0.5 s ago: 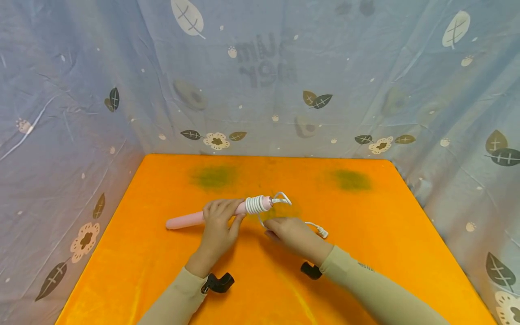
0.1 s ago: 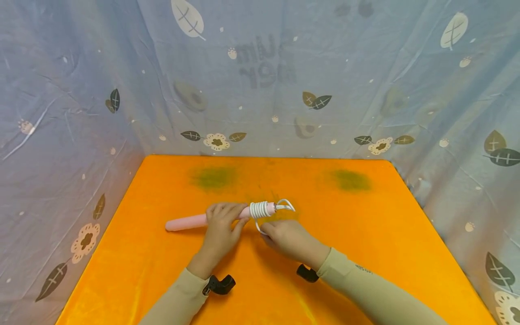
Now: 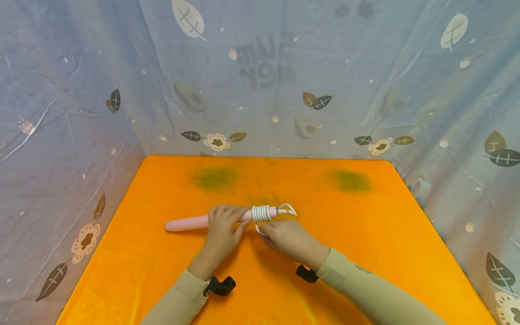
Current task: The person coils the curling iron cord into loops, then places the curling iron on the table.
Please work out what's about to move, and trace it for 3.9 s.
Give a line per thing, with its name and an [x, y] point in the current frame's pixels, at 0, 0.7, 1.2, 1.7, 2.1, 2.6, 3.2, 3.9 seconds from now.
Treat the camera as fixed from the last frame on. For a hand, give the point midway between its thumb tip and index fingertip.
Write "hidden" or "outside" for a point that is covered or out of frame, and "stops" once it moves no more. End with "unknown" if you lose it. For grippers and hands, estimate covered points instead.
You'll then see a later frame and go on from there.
pink curling iron: [223, 218] [227, 231] [231, 236] [239, 232] [237, 223] [228, 218] [226, 222] [225, 218]
white power cord with plug: [262, 213] [269, 231] [273, 238] [277, 234] [270, 220] [262, 209] [266, 215] [261, 208]
left hand: [251, 218] [259, 232] [263, 238] [266, 235] [261, 224] [253, 214] [256, 219] [253, 212]
right hand: [265, 237] [274, 229] [279, 212] [280, 209] [279, 217] [279, 227] [269, 244] [267, 249]

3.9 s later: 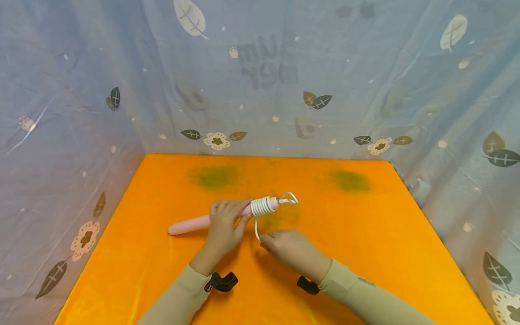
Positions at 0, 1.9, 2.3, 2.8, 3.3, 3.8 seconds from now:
right hand: [267, 247] [266, 228] [260, 226] [262, 228] [265, 224] unknown

